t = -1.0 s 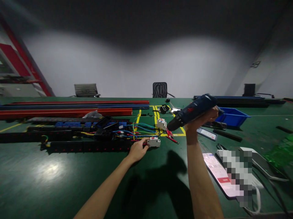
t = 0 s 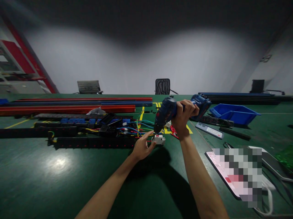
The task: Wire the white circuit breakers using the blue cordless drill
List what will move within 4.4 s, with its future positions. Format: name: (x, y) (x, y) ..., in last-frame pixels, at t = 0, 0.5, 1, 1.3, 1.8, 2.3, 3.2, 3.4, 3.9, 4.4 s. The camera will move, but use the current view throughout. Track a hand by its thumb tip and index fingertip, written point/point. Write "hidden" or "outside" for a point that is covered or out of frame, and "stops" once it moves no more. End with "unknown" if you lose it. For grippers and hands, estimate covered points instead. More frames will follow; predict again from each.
blue cordless drill: (178, 110) (175, 104) (175, 104) (174, 104) (173, 106) (172, 107) (169, 109) (170, 108) stops
left hand: (156, 141)/(153, 131) (150, 131)/(151, 128) (156, 136)/(150, 126) (154, 142)/(155, 135) (153, 142)/(155, 137) stops
right hand: (176, 108)/(174, 103) (170, 104)/(168, 94) (171, 104)/(166, 97) (170, 104)/(165, 97) (168, 105)/(164, 101) (171, 108)/(164, 101) (170, 108)/(163, 103) stops

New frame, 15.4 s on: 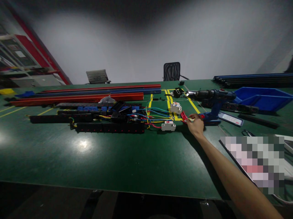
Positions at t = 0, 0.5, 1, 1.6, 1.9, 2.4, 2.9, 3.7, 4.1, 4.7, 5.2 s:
short red wire: (185, 122) (185, 122) (188, 124) (182, 129) (181, 127) (181, 127) (179, 129) (180, 129) (180, 128) (184, 128) (184, 128)
right hand: (189, 118)/(190, 117) (186, 120)/(190, 116) (192, 125)/(189, 122) (190, 127)/(184, 126) (188, 127)/(182, 127) (189, 130)/(181, 126) (187, 130)/(181, 129) (183, 128)/(177, 125) (182, 127)/(180, 122) (211, 105)/(230, 104) (206, 101)/(222, 102)

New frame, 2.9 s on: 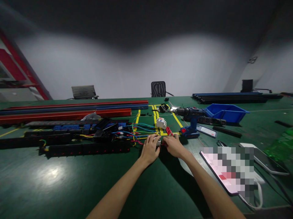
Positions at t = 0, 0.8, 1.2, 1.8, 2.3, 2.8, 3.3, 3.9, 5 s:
blue cordless drill: (192, 120) (192, 120) (192, 120) (193, 119) (191, 118) (194, 113) (199, 104) (180, 109) (176, 108)
left hand: (158, 146)/(161, 136) (158, 146)/(161, 136) (158, 146)/(161, 135) (160, 145)/(160, 137) (163, 141)/(160, 138) (161, 142)/(159, 135) stops
right hand: (170, 144)/(165, 144) (166, 143)/(161, 140) (165, 142)/(163, 137) (188, 120)/(202, 119) (184, 116)/(196, 116) unknown

